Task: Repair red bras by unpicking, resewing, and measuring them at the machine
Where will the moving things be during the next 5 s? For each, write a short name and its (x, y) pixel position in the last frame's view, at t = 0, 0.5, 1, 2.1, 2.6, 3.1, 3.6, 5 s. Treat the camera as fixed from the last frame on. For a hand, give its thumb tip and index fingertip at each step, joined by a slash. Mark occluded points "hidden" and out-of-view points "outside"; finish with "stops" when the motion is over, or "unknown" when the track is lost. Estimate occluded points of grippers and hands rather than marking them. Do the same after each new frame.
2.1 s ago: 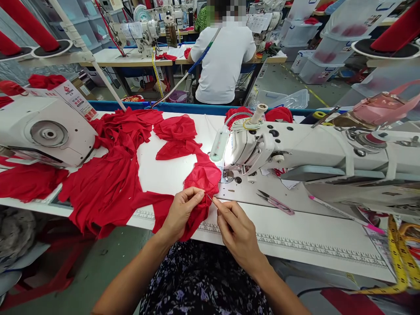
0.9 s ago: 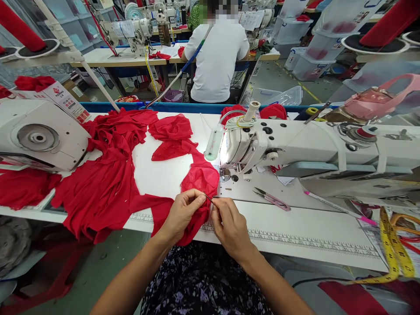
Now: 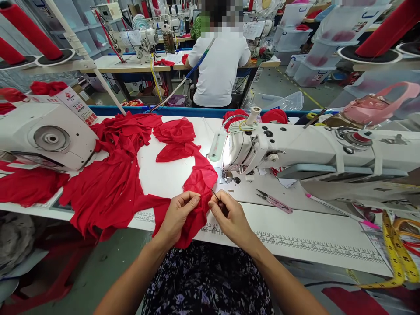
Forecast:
red lace bra: (195, 192) (196, 193) (197, 194) (197, 194) (196, 194) (190, 199) (189, 197) (218, 215)
thin metal unpicking tool: (215, 195) (208, 200) (208, 208) (217, 183) (216, 207) (198, 225) hidden (276, 212)
left hand: (201, 196)/(201, 202) (203, 198)/(207, 202) (208, 199)/(207, 207) (206, 199)/(203, 198) (202, 196)/(200, 195) (184, 191)/(182, 189) (184, 188)/(183, 186) (200, 223)/(203, 208)
right hand: (210, 200)/(214, 209) (212, 201)/(208, 201) (217, 207)/(212, 214) (212, 185)/(214, 195) (213, 207)/(215, 220) (197, 226)/(198, 238) (165, 249)/(181, 232) (256, 217)/(252, 221)

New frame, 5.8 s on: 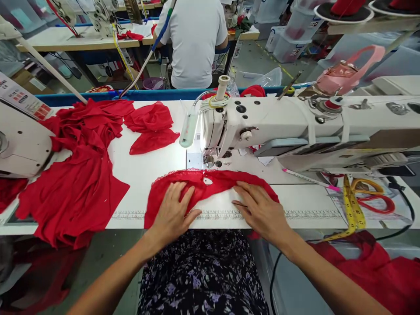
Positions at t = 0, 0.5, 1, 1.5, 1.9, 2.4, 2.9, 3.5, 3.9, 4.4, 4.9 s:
red lace bra: (210, 184) (200, 189) (198, 192) (197, 189) (198, 188) (203, 186) (200, 187) (201, 186) (204, 186) stops
left hand: (200, 212)/(199, 190) (192, 212)/(197, 196) (197, 214)/(200, 201) (193, 187)/(185, 178) (194, 189)/(189, 187) (199, 183)/(198, 172) (184, 206)/(190, 196) (140, 218)/(153, 203) (194, 193)/(203, 190) (193, 192)/(201, 182) (197, 188)/(202, 178)
right hand: (236, 201)/(232, 189) (268, 196)/(255, 187) (206, 194)/(200, 191) (201, 197)/(205, 192) (202, 197)/(208, 192) (210, 195)/(213, 187) (203, 192)/(197, 181) (205, 193)/(200, 181) (208, 190)/(204, 179) stops

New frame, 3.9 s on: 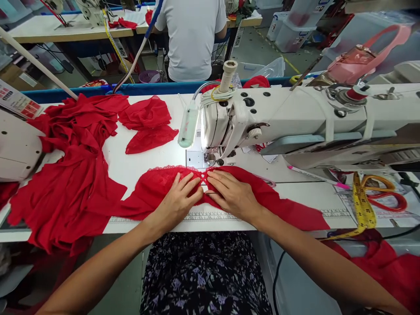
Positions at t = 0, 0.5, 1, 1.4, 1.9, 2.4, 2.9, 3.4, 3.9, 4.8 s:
thin metal unpicking tool: hidden (210, 192) hidden hidden hidden hidden hidden hidden hidden (211, 203)
left hand: (195, 195)/(205, 190) (193, 193)/(202, 183) (198, 189)/(203, 178) (200, 198)/(199, 174) (199, 199)/(199, 173) (199, 199)/(199, 173) (199, 198)/(199, 172) (199, 199)/(200, 177) (201, 222)/(198, 204) (191, 197)/(195, 193)
right hand: (209, 191)/(206, 179) (209, 191)/(207, 176) (210, 191)/(207, 179) (210, 195)/(207, 175) (211, 198)/(208, 176) (211, 200)/(208, 176) (210, 200)/(208, 176) (225, 196)/(219, 177) (213, 194)/(200, 196) (207, 194)/(205, 195)

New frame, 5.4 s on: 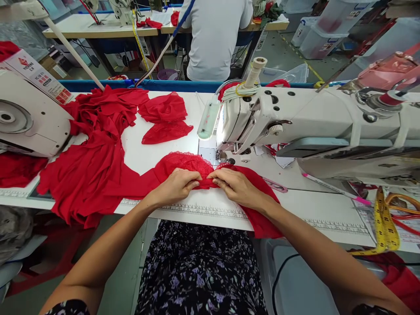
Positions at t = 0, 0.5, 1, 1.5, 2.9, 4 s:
thin metal unpicking tool: hidden hidden hidden hidden (215, 203) (221, 209)
left hand: (199, 182)/(198, 188) (199, 181)/(198, 187) (192, 194)/(202, 190) (194, 205)/(204, 195) (194, 211)/(189, 194) (207, 211)/(204, 192)
right hand: (215, 180)/(208, 182) (209, 189)/(208, 186) (219, 194)/(208, 189) (209, 190)/(205, 185) (212, 196)/(207, 189) (214, 197)/(211, 191)

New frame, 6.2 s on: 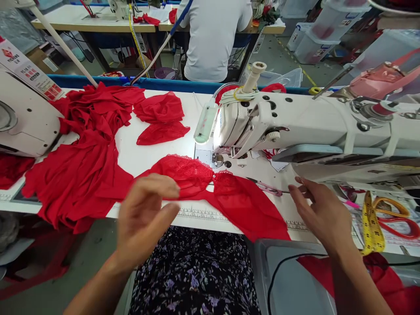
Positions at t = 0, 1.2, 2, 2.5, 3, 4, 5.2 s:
red lace bra: (211, 185) (217, 184) (220, 186) (220, 187) (219, 187) (215, 185) (216, 181)
left hand: (178, 197)/(181, 193) (205, 206)/(214, 197) (219, 193)/(209, 185) (215, 198)/(210, 193) (213, 194)/(207, 190) (202, 206)/(212, 195) (199, 204)/(201, 202)
right hand: (294, 187)/(294, 178) (225, 200)/(216, 197) (218, 199)/(225, 201) (216, 201)/(223, 200) (216, 202)/(222, 200) (212, 199)/(209, 188) (219, 197)/(215, 182)

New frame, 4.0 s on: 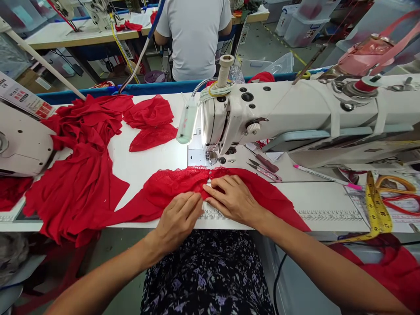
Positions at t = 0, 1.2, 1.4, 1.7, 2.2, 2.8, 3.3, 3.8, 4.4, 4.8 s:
left hand: (198, 207)/(207, 194) (196, 205)/(198, 202) (198, 204)/(198, 204) (202, 189)/(205, 190) (202, 193)/(205, 174) stops
right hand: (208, 198)/(204, 188) (215, 195)/(209, 181) (219, 197)/(214, 177) (219, 197)/(214, 179) (219, 200)/(214, 176) (220, 201)/(214, 174) unknown

